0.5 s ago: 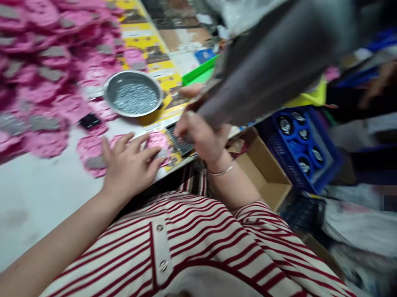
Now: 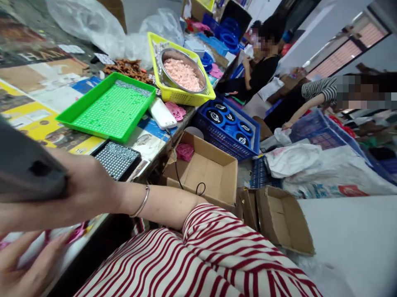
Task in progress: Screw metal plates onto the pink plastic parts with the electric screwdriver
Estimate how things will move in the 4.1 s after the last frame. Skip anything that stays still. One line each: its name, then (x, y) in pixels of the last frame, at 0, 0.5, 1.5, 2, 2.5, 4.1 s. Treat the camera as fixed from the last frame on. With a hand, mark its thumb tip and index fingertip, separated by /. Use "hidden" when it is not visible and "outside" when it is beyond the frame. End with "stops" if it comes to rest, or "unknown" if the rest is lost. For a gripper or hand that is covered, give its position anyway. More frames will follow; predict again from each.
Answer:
grey electric screwdriver: hidden hidden (68, 165) (29, 191) outside (14, 166)

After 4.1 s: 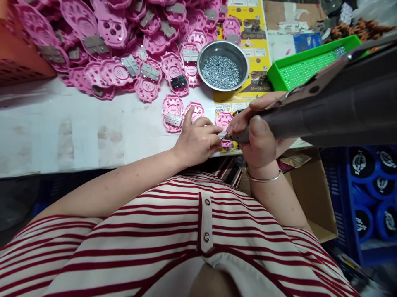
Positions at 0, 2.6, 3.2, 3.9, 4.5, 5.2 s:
grey electric screwdriver: (316, 114) hidden (299, 112) (304, 105) (309, 100) (324, 136)
pink plastic part with silver plate: (224, 130) (224, 130) (224, 130) (224, 130) (224, 130) (212, 117)
left hand: (222, 142)/(220, 145) (225, 143)/(223, 129) (227, 142)/(222, 128) (223, 141)/(223, 130) (225, 141)/(222, 129) (219, 138)/(222, 116)

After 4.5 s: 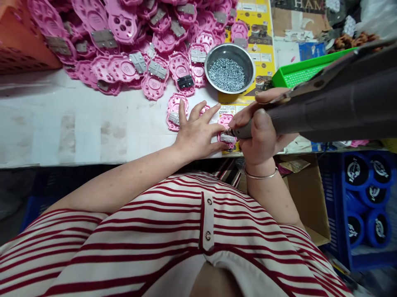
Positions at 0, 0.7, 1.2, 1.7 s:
grey electric screwdriver: (316, 110) (329, 145) (323, 145) (346, 155)
pink plastic part with silver plate: (227, 132) (217, 119) (125, 113) (126, 115)
pink plastic part with dark plate: (202, 116) (202, 116) (202, 116) (207, 125)
pink plastic part with silver plate: (176, 112) (176, 112) (176, 112) (186, 112)
left hand: (227, 143)/(224, 131) (222, 140)/(227, 119) (157, 131)/(152, 111) (203, 142)/(207, 124)
right hand: (256, 119)/(262, 96) (352, 131)/(358, 108) (358, 135)/(355, 112) (365, 137)/(381, 112)

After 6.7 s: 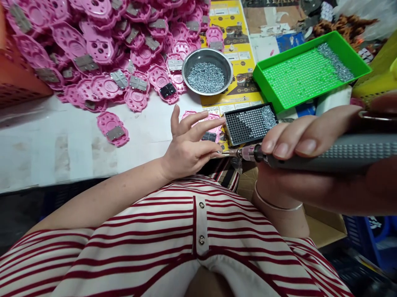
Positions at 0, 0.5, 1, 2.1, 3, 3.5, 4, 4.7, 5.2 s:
grey electric screwdriver: hidden hidden hidden (299, 119) (288, 111) (285, 110) (290, 98) (284, 129) (283, 129)
left hand: (223, 152)/(220, 151) (221, 152)/(218, 152) (215, 145)/(216, 147) (214, 146)/(215, 147) (211, 144)/(213, 146) (211, 143)/(213, 146) (211, 142)/(214, 146) (214, 144)/(216, 142) (214, 142)/(216, 140)

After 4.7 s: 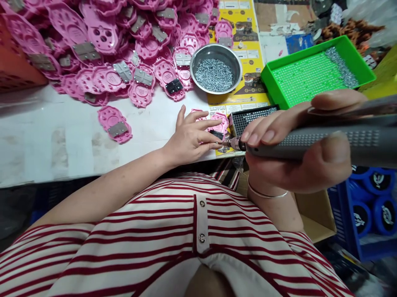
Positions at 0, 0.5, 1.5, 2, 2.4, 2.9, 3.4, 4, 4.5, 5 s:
grey electric screwdriver: (316, 144) (322, 146) (313, 138) (301, 124) (303, 116) (303, 136) (299, 138) (297, 131) hidden hidden
left hand: (219, 145)/(221, 142) (220, 143)/(221, 141) (218, 145)/(214, 145) (218, 145)/(215, 147) (219, 144)/(216, 146) (219, 145)/(216, 145) (221, 146)/(215, 145) (213, 143)/(210, 143) (215, 142)/(211, 143) (217, 140)/(213, 142)

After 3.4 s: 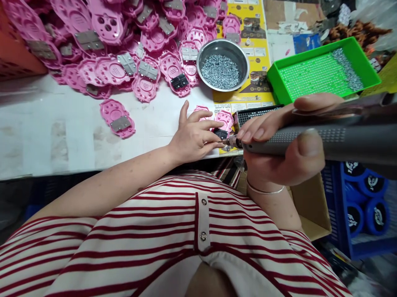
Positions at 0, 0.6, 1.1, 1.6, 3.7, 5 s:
grey electric screwdriver: (319, 139) (315, 131) hidden hidden (303, 124) (305, 111)
left hand: (225, 145)/(219, 144) (217, 141)/(213, 142) (218, 140)/(215, 141) (221, 138)/(216, 140) (224, 136)/(218, 134) (224, 141)/(222, 130)
right hand: (292, 139)/(299, 103) (283, 127)/(293, 99) unknown

